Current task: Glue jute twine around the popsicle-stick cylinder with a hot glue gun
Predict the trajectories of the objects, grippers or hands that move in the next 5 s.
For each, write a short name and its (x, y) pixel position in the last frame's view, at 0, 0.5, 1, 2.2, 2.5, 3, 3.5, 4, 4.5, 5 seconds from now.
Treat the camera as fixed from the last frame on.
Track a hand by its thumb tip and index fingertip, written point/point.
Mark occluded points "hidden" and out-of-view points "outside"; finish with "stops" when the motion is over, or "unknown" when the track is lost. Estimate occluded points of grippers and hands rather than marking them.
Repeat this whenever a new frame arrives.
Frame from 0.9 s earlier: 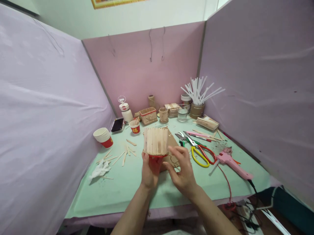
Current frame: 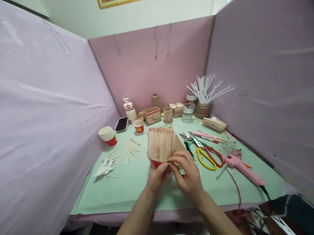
popsicle-stick cylinder with red base: (161, 145) (159, 145) (153, 145) (141, 141) (140, 140) (144, 143) (147, 144) (143, 142) (148, 144) (157, 146)
scissors with yellow and red handles: (205, 152) (205, 152) (205, 152) (181, 171) (173, 183) (174, 181) (174, 181) (193, 159) (199, 150) (199, 154)
piece of jute twine: (169, 163) (165, 164) (167, 164) (160, 165) (160, 165) (168, 168) (169, 181) stops
left hand: (168, 161)/(164, 146) (161, 159)/(164, 146) (157, 157)/(156, 145) (143, 150)/(138, 144) (142, 151)/(136, 146) (147, 153)/(142, 149) (151, 155)/(144, 152) (143, 152)/(142, 148) (147, 154)/(146, 149) (156, 163)/(153, 145)
right hand: (172, 162)/(169, 161) (171, 166)/(167, 166) (169, 168)/(166, 169) (174, 179)/(180, 166) (167, 191)/(171, 179) (170, 188)/(174, 177) (170, 186)/(175, 182) (187, 161)/(191, 162) (203, 153)/(207, 153) (160, 165)/(165, 136)

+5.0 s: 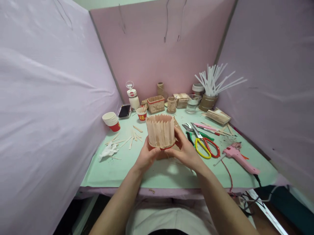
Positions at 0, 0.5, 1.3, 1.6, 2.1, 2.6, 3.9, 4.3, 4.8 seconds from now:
left hand: (160, 147)/(157, 132) (160, 152)/(151, 131) (163, 143)/(152, 128) (161, 141)/(154, 128) (163, 142)/(155, 128) (163, 143)/(155, 129) (166, 144)/(154, 131) (169, 148)/(150, 130) (171, 152)/(148, 132)
right hand: (164, 149)/(169, 124) (165, 152)/(173, 125) (166, 147)/(171, 125) (167, 142)/(169, 125) (167, 143)/(171, 126) (167, 146)/(172, 127) (176, 147)/(175, 142) (175, 152)/(169, 148) (175, 152)/(171, 149)

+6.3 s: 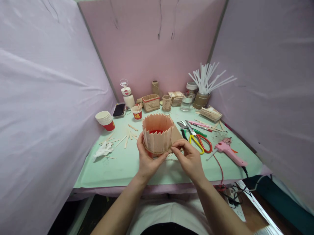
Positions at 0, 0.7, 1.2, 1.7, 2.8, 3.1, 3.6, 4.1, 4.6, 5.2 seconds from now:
pink hot glue gun: (229, 152) (228, 151) (229, 148) hidden (223, 142) (232, 148) (231, 155) stops
left hand: (168, 153)/(143, 133) (157, 144)/(148, 132) (153, 142)/(156, 133) (157, 146)/(151, 132) (157, 146)/(145, 133) (159, 146)/(147, 133) (168, 152)/(149, 133) (169, 154)/(150, 134) stops
right hand: (173, 147)/(173, 149) (219, 150)/(229, 150) (224, 148)/(227, 149) unknown

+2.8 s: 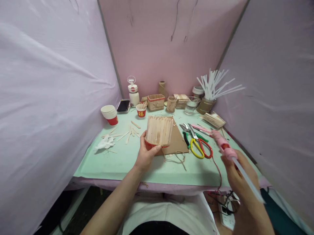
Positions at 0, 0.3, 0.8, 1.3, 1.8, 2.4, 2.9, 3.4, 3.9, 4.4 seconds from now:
popsicle-stick cylinder with red base: (159, 131) (161, 131) (166, 134) (168, 135) (168, 135) (168, 135) (169, 135) (169, 135) (163, 135) (163, 134)
pink hot glue gun: (226, 149) (234, 156) (237, 161) stops
left hand: (161, 145)/(149, 130) (163, 145)/(151, 130) (171, 152)/(154, 131) (173, 154)/(155, 132) (173, 153)/(155, 132) (172, 152)/(155, 133) (170, 149)/(161, 135) (169, 148)/(161, 135) (170, 150)/(150, 133) (166, 149)/(153, 134)
right hand: (223, 155)/(221, 150) (229, 157)/(236, 158) (199, 157)/(196, 154) (179, 155)/(176, 154) (181, 156)/(180, 156) (180, 154)/(178, 154) (178, 152)/(177, 155) (177, 157)/(171, 150) (177, 158)/(172, 150) (213, 151)/(212, 143)

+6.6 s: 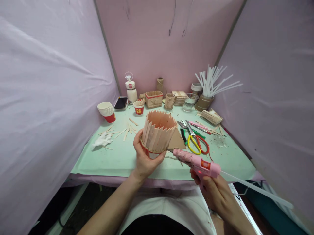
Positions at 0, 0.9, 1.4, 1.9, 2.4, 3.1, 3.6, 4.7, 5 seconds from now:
pink hot glue gun: (200, 166) (200, 166) (217, 149) (223, 151) (227, 153) stops
left hand: (165, 152)/(141, 132) (165, 152)/(141, 132) (161, 147)/(142, 130) (161, 145)/(145, 130) (165, 151)/(144, 133) (167, 153)/(144, 134) (164, 148)/(148, 134) (160, 146)/(152, 134) (161, 145)/(158, 136)
right hand: (202, 175)/(192, 176) (201, 173)/(195, 180) (215, 154)/(213, 156) (214, 150)/(218, 144) (174, 160)/(169, 153) (174, 160)/(169, 152) (176, 162)/(177, 150) (180, 151)/(186, 140) (171, 150)/(176, 133)

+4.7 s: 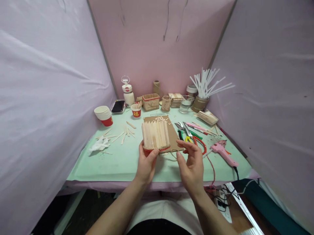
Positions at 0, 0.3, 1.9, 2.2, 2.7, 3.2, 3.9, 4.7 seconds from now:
popsicle-stick cylinder with red base: (156, 136) (160, 137) (151, 126) (140, 118) (151, 124) (154, 128) stops
piece of jute twine: (171, 157) (171, 157) (171, 157) (171, 157) (171, 157) (171, 157) (165, 159) (172, 149)
left hand: (158, 148)/(150, 137) (158, 148)/(155, 139) (154, 131)/(144, 118) (136, 117)/(140, 116) (156, 132)/(145, 117) (141, 123)/(141, 123) (159, 152)/(159, 154) (151, 147)/(153, 151)
right hand: (177, 153)/(183, 142) (169, 152)/(173, 135) (167, 121)/(165, 112) (177, 115)/(175, 116) (155, 135)/(158, 118) (167, 129)/(169, 119) (178, 146)/(181, 151) (223, 141)/(229, 140)

